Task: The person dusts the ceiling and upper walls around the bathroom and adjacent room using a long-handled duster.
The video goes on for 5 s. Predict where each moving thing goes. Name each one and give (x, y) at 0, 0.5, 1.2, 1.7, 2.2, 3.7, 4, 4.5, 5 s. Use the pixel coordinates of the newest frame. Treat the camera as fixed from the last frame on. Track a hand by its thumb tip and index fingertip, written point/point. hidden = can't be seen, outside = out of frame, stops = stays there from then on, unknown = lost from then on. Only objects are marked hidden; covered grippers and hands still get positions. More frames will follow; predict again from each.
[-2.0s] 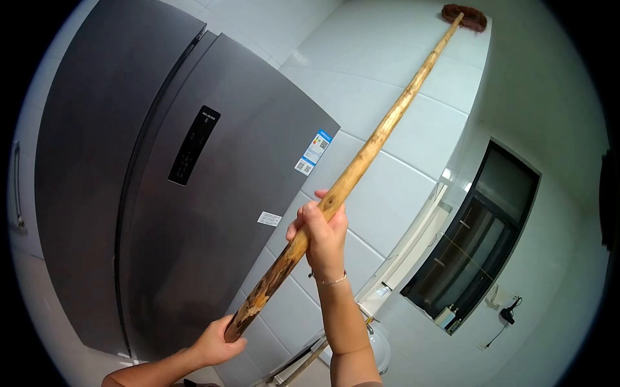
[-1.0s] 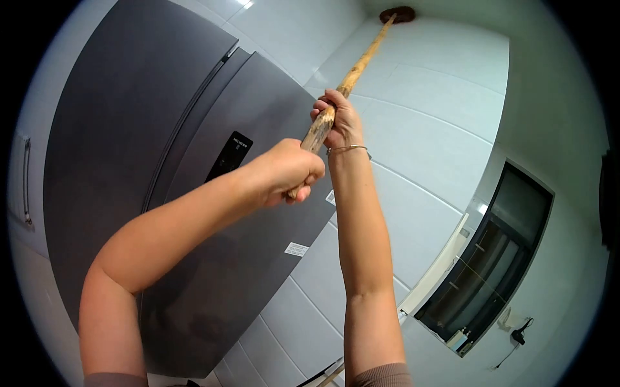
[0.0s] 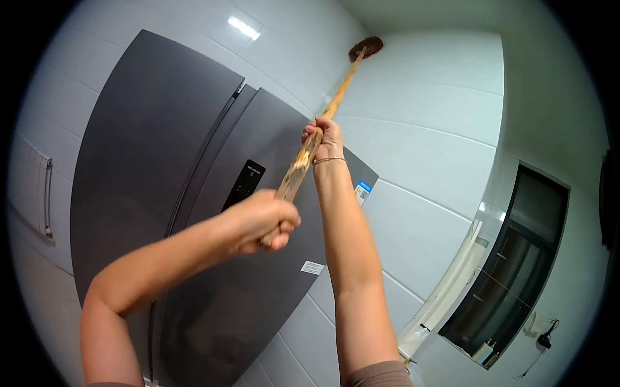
long wooden-handled duster with brown head: (334, 104) (339, 152) (406, 196) (410, 152) (354, 131) (366, 215) (387, 228) (365, 229) (327, 196)
left hand: (297, 221)/(287, 219) (232, 369)/(222, 359) (246, 379)/(241, 375) (307, 340)/(298, 334) (316, 255)/(308, 248) outside outside outside outside
right hand: (317, 115)/(318, 121) (310, 164)/(312, 173) (355, 233)/(357, 239) (391, 142)/(391, 151) (334, 131)/(334, 138) (298, 298)/(304, 300) (326, 295)/(330, 296) (282, 301)/(288, 293) (292, 227)/(290, 227)

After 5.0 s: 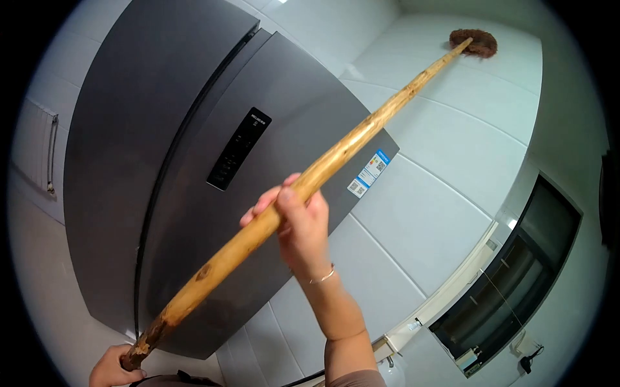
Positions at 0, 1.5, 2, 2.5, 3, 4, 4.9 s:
long wooden-handled duster with brown head: (339, 155) (302, 151) (353, 224) (402, 307) (356, 330) (240, 136) hidden
left hand: (143, 374)/(133, 364) outside outside outside unknown
right hand: (286, 186)/(286, 185) (210, 225)/(218, 217) (212, 381)/(215, 362) outside unknown

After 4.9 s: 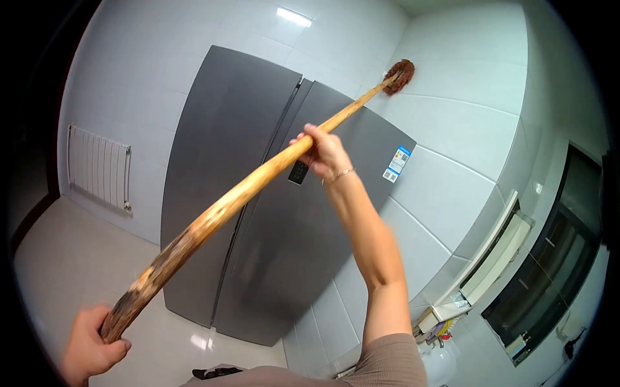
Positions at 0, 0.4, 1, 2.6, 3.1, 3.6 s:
long wooden-handled duster with brown head: (283, 160) (269, 222) (360, 271) (316, 100) (271, 119) (216, 148)
left hand: (125, 347)/(114, 333) (100, 376)/(95, 374) (141, 379)/(138, 380) (48, 262)/(35, 237) unknown
right hand: (306, 125)/(304, 133) (208, 253)/(214, 257) (229, 334)/(234, 328) (330, 82)/(329, 88) unknown

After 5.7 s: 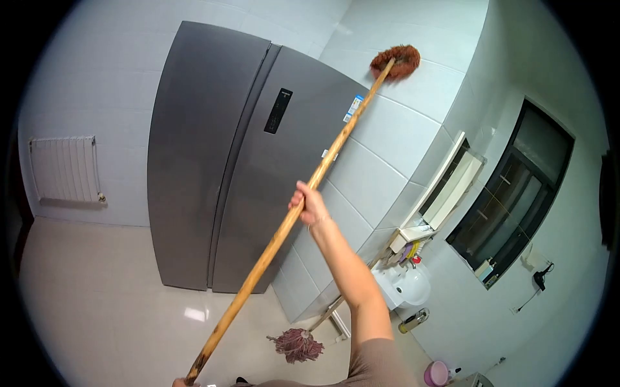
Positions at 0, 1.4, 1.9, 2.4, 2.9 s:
long wooden-handled duster with brown head: (302, 200) (283, 268) (270, 273) (275, 277) (281, 281)
left hand: (198, 386)/(193, 382) outside outside unknown
right hand: (297, 182)/(301, 190) (256, 279)/(261, 286) (247, 286)/(252, 291) unknown

